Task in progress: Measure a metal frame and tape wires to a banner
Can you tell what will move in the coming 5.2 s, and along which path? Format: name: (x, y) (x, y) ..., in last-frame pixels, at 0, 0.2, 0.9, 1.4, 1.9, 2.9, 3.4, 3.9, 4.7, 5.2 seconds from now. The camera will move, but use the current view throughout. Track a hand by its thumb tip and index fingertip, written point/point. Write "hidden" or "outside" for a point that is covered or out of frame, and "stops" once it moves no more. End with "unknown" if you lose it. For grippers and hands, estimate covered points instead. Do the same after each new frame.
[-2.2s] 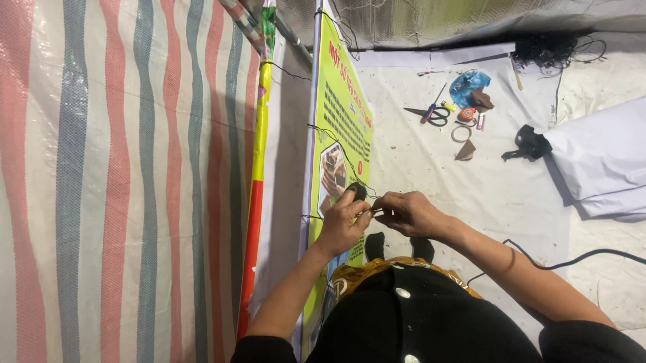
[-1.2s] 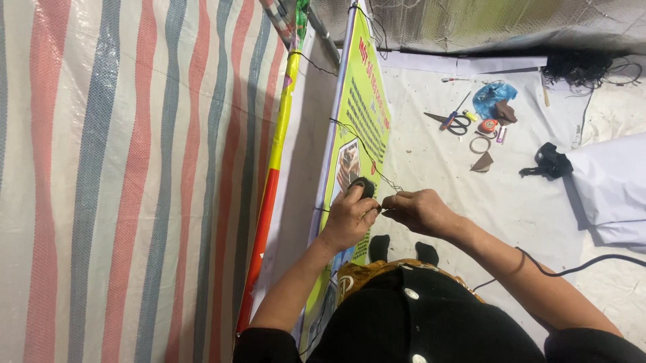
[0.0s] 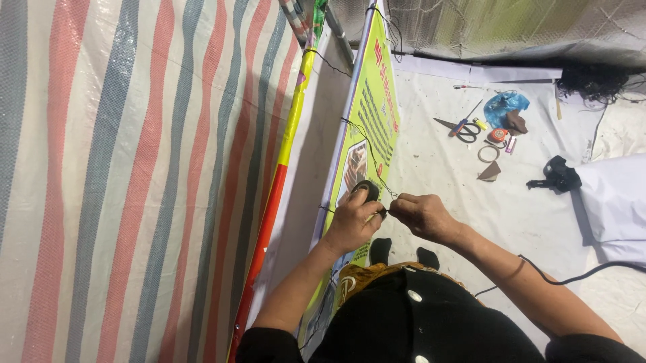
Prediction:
black tape roll: (365, 191) (353, 192) (321, 178) (318, 186) (320, 185) (303, 191) (312, 225) (303, 225) (286, 234) (267, 241)
thin black wire: (383, 182) (368, 187) (360, 185) (345, 189) (341, 183) (346, 168) (320, 197) (350, 204) (312, 155) (312, 155)
left hand: (382, 215)/(380, 212) (367, 214)/(368, 210) (337, 204)/(343, 189) (341, 205)/(340, 195) (349, 203)/(339, 186) (323, 202)/(323, 197) (330, 238)/(329, 233) (325, 241)/(321, 221) (304, 233)/(291, 221) (287, 241)/(274, 230)
right hand: (392, 212)/(389, 210) (398, 213)/(393, 208) (411, 184)/(405, 176) (420, 182)/(416, 175) (463, 156)/(464, 147) (501, 154)/(505, 145) (490, 211)/(486, 202) (466, 215)/(457, 207) (414, 210)/(411, 200) (424, 154)/(426, 145)

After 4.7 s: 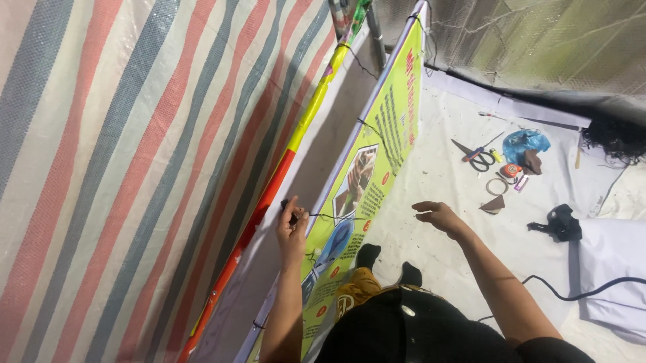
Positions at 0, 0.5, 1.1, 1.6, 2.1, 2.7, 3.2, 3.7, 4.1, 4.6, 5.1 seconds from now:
black tape roll: (289, 212) (270, 215) (279, 224) (287, 228) (311, 217) (367, 123) (389, 100) (370, 104) (354, 107) (358, 113) (363, 122)
thin black wire: (431, 45) (431, 45) (431, 45) (443, 63) (429, 85) (559, 25) (550, 64) (502, 80) (494, 89) (565, 80) (579, 92)
left hand: (307, 215)/(296, 199) (291, 220)/(279, 205) (296, 235)/(291, 224) (306, 239)/(300, 227) (330, 228)/(326, 217) (394, 141)/(391, 123) (413, 118)/(412, 114) (393, 122)/(394, 121) (371, 122)/(371, 121) (372, 128)/(372, 128) (375, 137)/(374, 138)
right hand: (416, 216)/(415, 206) (444, 164)/(447, 156) (435, 97)/(438, 84) (426, 96)/(430, 77) (422, 100)/(422, 97) (442, 93)/(439, 88) (428, 118)/(422, 117) (427, 134)/(420, 116) (440, 126)/(439, 124) (486, 87)/(484, 94) (510, 83)/(511, 90)

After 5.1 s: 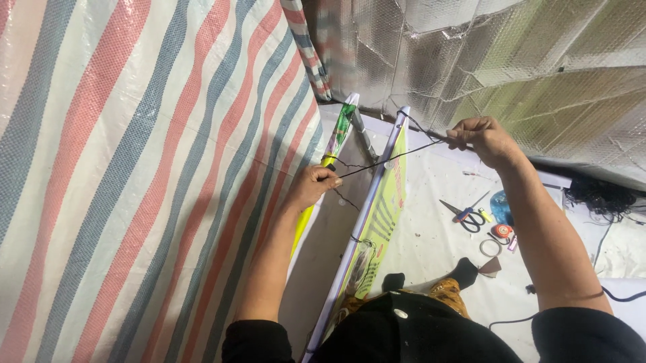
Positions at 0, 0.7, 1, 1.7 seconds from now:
black tape roll: (327, 170) (332, 155) (321, 132) (321, 175)
thin black wire: (414, 150) (425, 140) (416, 132) (422, 148)
left hand: (339, 184)/(339, 184) (342, 166)/(342, 165) (332, 146)/(333, 145) (326, 186)/(326, 186)
right hand: (451, 135)/(453, 140) (478, 123)/(475, 108) (470, 123)/(467, 111) (468, 132)/(461, 121)

